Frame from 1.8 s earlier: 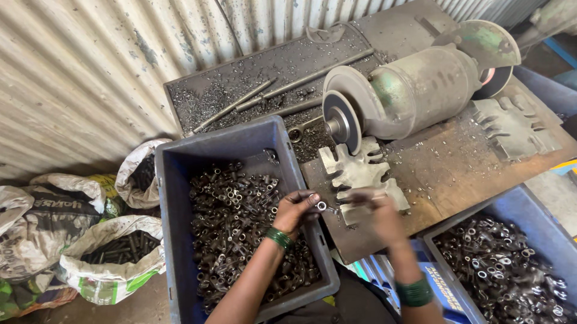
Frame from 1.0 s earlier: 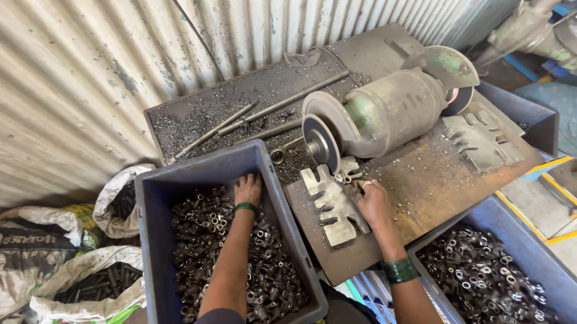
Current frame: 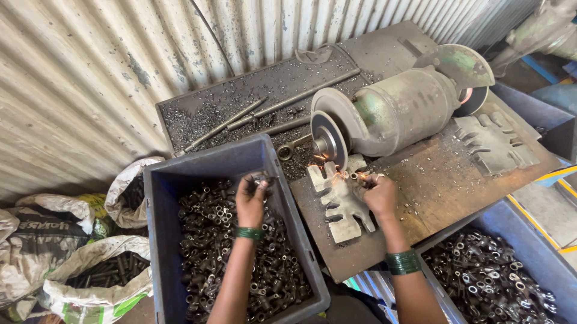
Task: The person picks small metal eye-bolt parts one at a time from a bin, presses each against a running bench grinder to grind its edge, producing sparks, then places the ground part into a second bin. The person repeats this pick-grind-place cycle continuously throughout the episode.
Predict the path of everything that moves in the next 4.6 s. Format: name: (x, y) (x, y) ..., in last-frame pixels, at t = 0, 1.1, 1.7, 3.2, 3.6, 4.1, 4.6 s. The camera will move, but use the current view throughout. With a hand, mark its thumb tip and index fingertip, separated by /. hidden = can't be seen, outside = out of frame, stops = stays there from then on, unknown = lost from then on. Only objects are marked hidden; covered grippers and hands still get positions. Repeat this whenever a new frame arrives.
small metal eye-bolt part: (260, 181) (283, 191) (307, 205) (353, 175) stops
left hand: (266, 180)/(263, 173) (280, 200)/(278, 185) (306, 213)/(306, 198) (304, 220)/(280, 195) (302, 217)/(279, 192) (302, 219)/(279, 190) (282, 210)/(275, 189)
right hand: (353, 184)/(360, 180) (357, 183)/(364, 179) (376, 206)/(373, 198) (359, 182)/(362, 174) (356, 185)/(363, 179) (358, 186)/(360, 175) (363, 181)/(362, 175)

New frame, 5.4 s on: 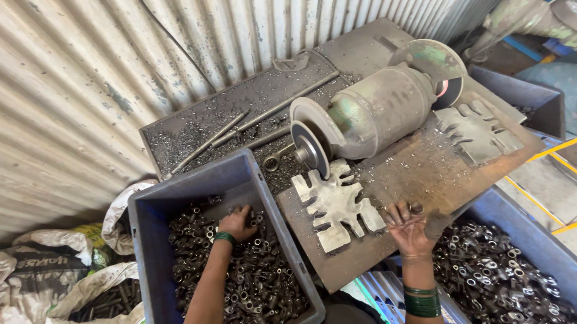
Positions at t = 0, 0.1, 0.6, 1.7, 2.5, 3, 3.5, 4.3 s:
small metal eye-bolt part: hidden (252, 214) (279, 213) (349, 182) (342, 176) (356, 178) (349, 176) (380, 195)
small metal eye-bolt part: hidden hidden hidden (272, 197) (278, 206) (286, 203) (295, 207) (303, 200)
left hand: (261, 227)/(251, 199) (258, 222)/(248, 195) (280, 227)/(268, 201) (263, 205)/(273, 203) (269, 207)/(284, 208) (277, 205)/(291, 209) (286, 209)/(299, 217) (293, 199)/(308, 207)
right hand: (445, 214)/(416, 209) (431, 211)/(403, 209) (286, 227)/(287, 204) (348, 190)/(354, 183) (350, 184)/(352, 174) (356, 191)/(359, 181) (347, 182)/(354, 176) (385, 197)/(387, 189)

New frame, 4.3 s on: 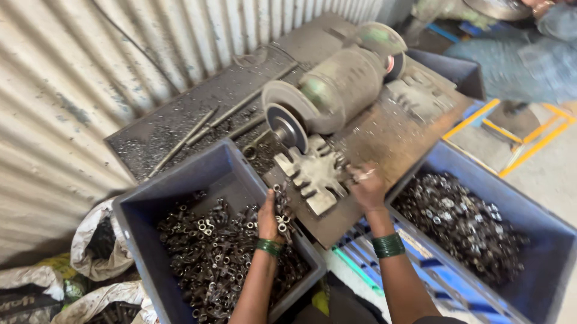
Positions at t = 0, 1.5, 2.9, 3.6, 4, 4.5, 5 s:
small metal eye-bolt part: (279, 189) (312, 161) (312, 165) (316, 161) hidden hidden hidden
small metal eye-bolt part: hidden hidden (258, 207) (256, 208) (262, 208) (283, 206) (316, 160)
left hand: (270, 190)/(285, 195) (246, 214)/(254, 206) (242, 201)/(262, 204) (241, 201)/(255, 209) (250, 198)/(263, 208) (268, 199)/(272, 204) (238, 204)/(234, 203)
right hand: (353, 172)/(353, 164) (317, 165)/(318, 155) (318, 174)/(318, 166) (314, 170)/(320, 162) (365, 153)/(361, 145) (290, 210)/(286, 196) (319, 166)/(324, 160)

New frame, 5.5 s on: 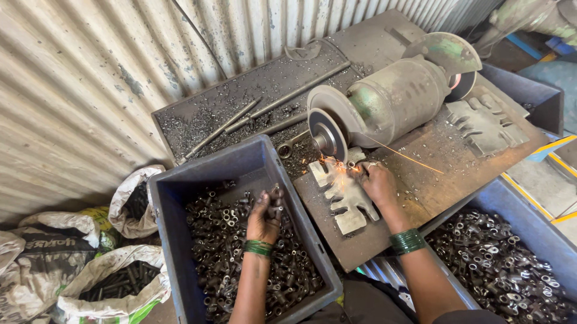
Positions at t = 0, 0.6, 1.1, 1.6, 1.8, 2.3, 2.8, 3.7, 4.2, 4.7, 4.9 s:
small metal eye-bolt part: hidden (271, 203) (270, 199) (280, 205) (292, 213) (349, 184) (352, 170) (350, 165) (361, 165) hidden hidden
small metal eye-bolt part: hidden hidden hidden hidden hidden hidden (279, 210) (282, 206) (280, 204) (296, 201) (323, 207)
left hand: (266, 194)/(268, 193) (260, 194)/(273, 200) (257, 191)/(274, 200) (271, 192)/(279, 205) (285, 199)/(288, 212) (272, 194)/(281, 196) (275, 198)/(274, 191) (272, 194)/(276, 188) (270, 194)/(272, 189) (289, 192)/(290, 192) (313, 198)/(314, 197)
right hand: (354, 170)/(359, 161) (349, 175)/(355, 166) (356, 175)/(360, 169) (436, 199)/(444, 197) (356, 213)/(350, 193) (350, 189)/(351, 185) (354, 176)/(358, 167) (349, 170)/(355, 163) (360, 172)/(365, 165) (440, 189)/(443, 182) (345, 215)/(346, 193)

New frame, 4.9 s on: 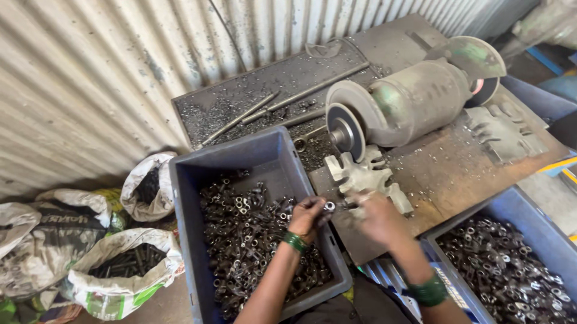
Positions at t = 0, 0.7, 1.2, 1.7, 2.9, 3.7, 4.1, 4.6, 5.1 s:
small metal eye-bolt part: (332, 206) (365, 170) (361, 167) (360, 167) hidden hidden hidden hidden hidden
small metal eye-bolt part: hidden hidden hidden (275, 169) (315, 197) (370, 171) (367, 165) stops
left hand: (323, 196)/(323, 195) (267, 199)/(251, 182) (272, 192)/(257, 174) (266, 167)/(265, 165) (320, 204)/(320, 192) (280, 182)/(285, 177) (273, 189)/(271, 183) (272, 196)/(277, 184) (272, 186)/(275, 184)
right hand: (354, 215)/(357, 193) (364, 177)/(372, 174) (360, 170)/(368, 165) (357, 172)/(365, 165) (430, 200)/(419, 180) (366, 180)/(369, 171) (365, 173)/(372, 168) (367, 170)/(372, 159) (364, 176)/(372, 171)

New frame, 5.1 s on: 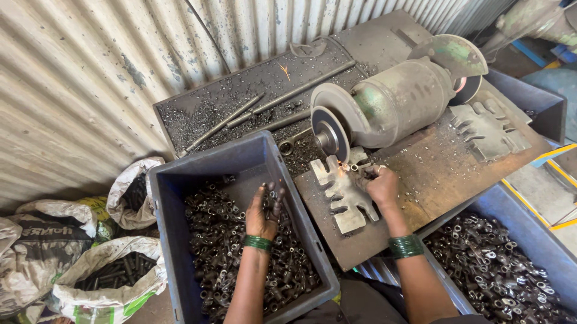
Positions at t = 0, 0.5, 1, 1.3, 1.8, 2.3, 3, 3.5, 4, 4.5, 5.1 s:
small metal eye-bolt part: (271, 193) (281, 193) (310, 194) (320, 198) (354, 165) (353, 164) (349, 166) (356, 168) (349, 165) hidden hidden
small metal eye-bolt part: (269, 205) (272, 200) hidden hidden hidden (277, 195) (269, 192) (269, 187) (279, 195) (302, 202) (349, 173)
left hand: (261, 188)/(264, 186) (268, 187)/(273, 179) (303, 198)/(304, 188) (305, 197)/(305, 186) (273, 189)/(280, 184) (279, 193)/(280, 184) (272, 189)/(271, 180) (273, 188)/(270, 177) (271, 187)/(270, 178) (294, 197)/(295, 193) (276, 191)/(264, 183)
right hand: (353, 175)/(361, 169) (355, 177)/(360, 170) (405, 201)/(405, 183) (337, 207)/(329, 193) (352, 172)/(360, 168) (352, 167)/(360, 161) (348, 174)/(355, 167) (355, 179)/(355, 168) (346, 168)/(354, 164) (399, 176)/(382, 180) (351, 181)/(355, 172)

